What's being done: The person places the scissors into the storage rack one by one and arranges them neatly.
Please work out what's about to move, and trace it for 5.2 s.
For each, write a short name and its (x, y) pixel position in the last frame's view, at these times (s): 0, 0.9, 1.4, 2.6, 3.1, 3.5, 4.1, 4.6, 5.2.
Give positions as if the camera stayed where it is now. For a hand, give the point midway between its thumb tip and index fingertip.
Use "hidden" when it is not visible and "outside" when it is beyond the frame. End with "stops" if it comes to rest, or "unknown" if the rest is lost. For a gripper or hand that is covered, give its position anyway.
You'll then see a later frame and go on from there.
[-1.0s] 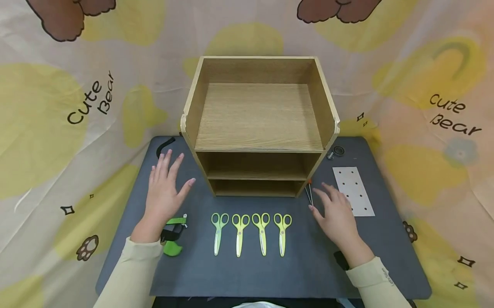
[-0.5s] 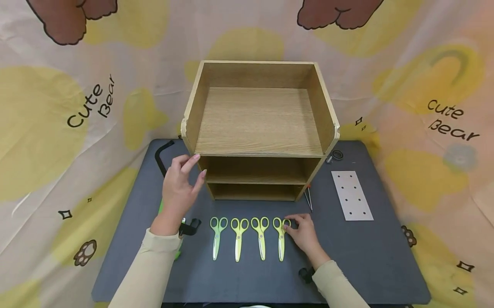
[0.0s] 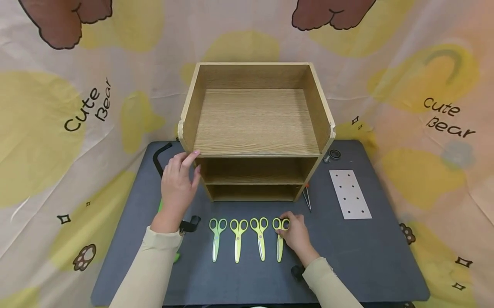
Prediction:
yellow scissors: (280, 235) (301, 222) (307, 187) (301, 133) stops
yellow scissors: (260, 235) (260, 235) (260, 235) (260, 235) (260, 235) (260, 235) (260, 235) (261, 240) (268, 242)
right hand: (277, 227) (297, 215) (308, 198) (297, 147) (301, 151) (264, 200) (253, 225) (254, 230) (259, 233)

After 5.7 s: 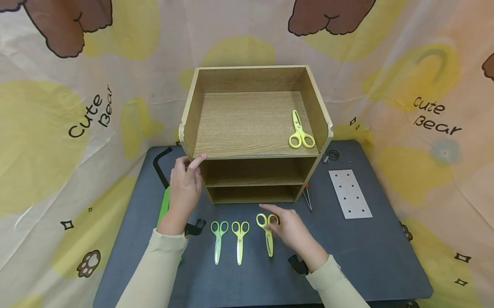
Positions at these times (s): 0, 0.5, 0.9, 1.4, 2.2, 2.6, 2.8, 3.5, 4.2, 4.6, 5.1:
yellow scissors: (269, 232) (280, 203) (275, 157) (267, 140) (270, 132) stops
right hand: (259, 220) (272, 205) (272, 168) (264, 151) (265, 146) (274, 152) (263, 179) (236, 223) (237, 232) (238, 235) (238, 227)

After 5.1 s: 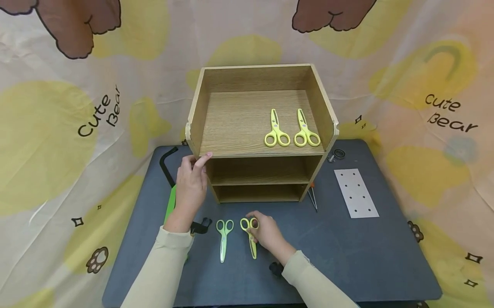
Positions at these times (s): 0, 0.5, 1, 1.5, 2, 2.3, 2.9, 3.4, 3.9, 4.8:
yellow scissors: (252, 235) (242, 242) (252, 208) (247, 152) (243, 138) (244, 134) (250, 129) stops
right hand: (243, 225) (237, 244) (254, 219) (249, 161) (242, 151) (238, 146) (238, 145) (229, 153) (220, 216) (219, 229)

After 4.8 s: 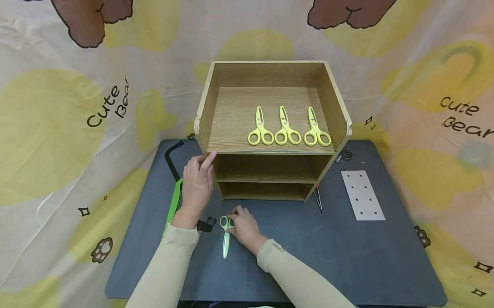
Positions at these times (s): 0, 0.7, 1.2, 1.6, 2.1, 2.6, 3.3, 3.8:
light green scissors: (227, 234) (227, 238) (233, 230) (237, 215) (242, 183) (231, 150) (224, 133) (229, 129)
right hand: (223, 225) (221, 228) (224, 219) (227, 205) (235, 182) (226, 158) (221, 144) (222, 141)

